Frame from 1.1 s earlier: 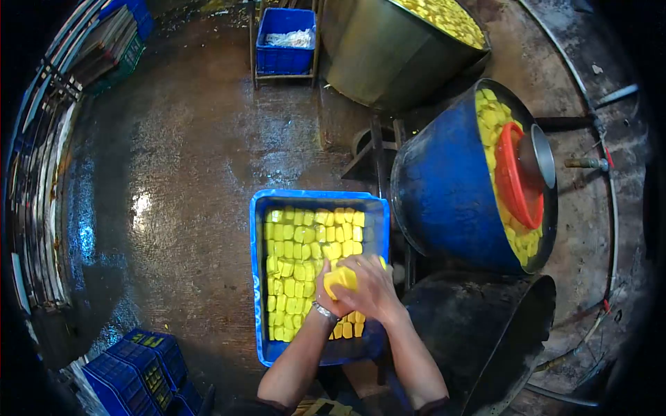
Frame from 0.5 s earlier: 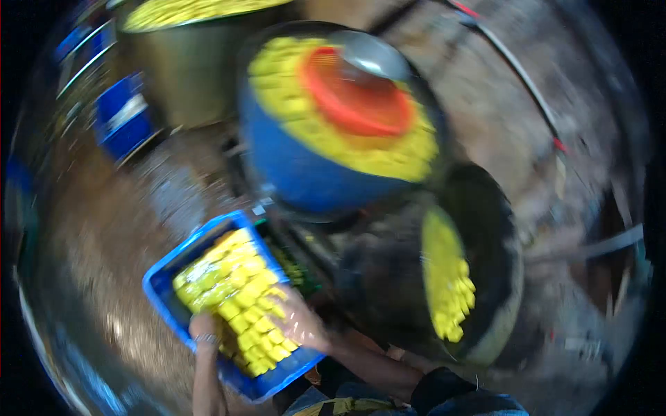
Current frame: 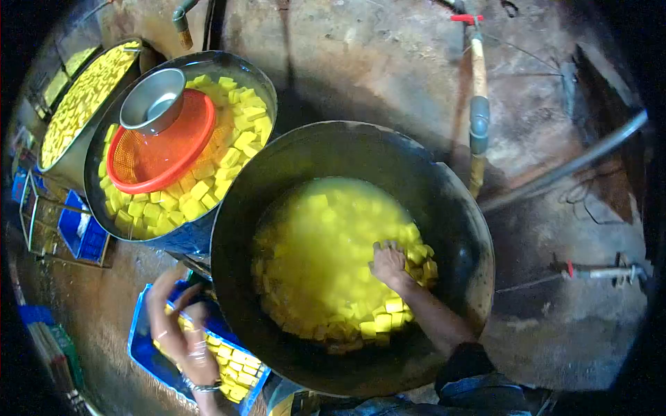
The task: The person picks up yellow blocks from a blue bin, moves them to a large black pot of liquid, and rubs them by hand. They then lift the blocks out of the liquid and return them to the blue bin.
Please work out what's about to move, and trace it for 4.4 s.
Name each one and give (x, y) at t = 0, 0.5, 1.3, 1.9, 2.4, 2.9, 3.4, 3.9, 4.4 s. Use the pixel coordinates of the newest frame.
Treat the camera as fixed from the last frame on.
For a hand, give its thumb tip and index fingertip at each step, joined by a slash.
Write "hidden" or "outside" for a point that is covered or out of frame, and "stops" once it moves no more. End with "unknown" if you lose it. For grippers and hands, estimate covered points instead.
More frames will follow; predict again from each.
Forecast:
handful of yellow tofu blocks: hidden hidden (295, 217) (283, 220) (241, 278) (157, 366) (170, 346) hidden hidden
left hand: (203, 303)/(187, 274) (354, 244)/(347, 239) (283, 210)/(288, 203) (267, 214)/(276, 203) (223, 255)/(235, 210) (158, 358)/(151, 345) (171, 349)/(172, 349) (163, 337)/(153, 328) (331, 240)/(318, 235)
right hand: (366, 265)/(372, 248) (370, 272)/(378, 255) (324, 206)/(322, 189) (321, 203)/(322, 184) (242, 337)/(234, 314) (152, 377)/(143, 358) (153, 341)/(158, 335) (249, 411)/(240, 395) (359, 261)/(361, 248)

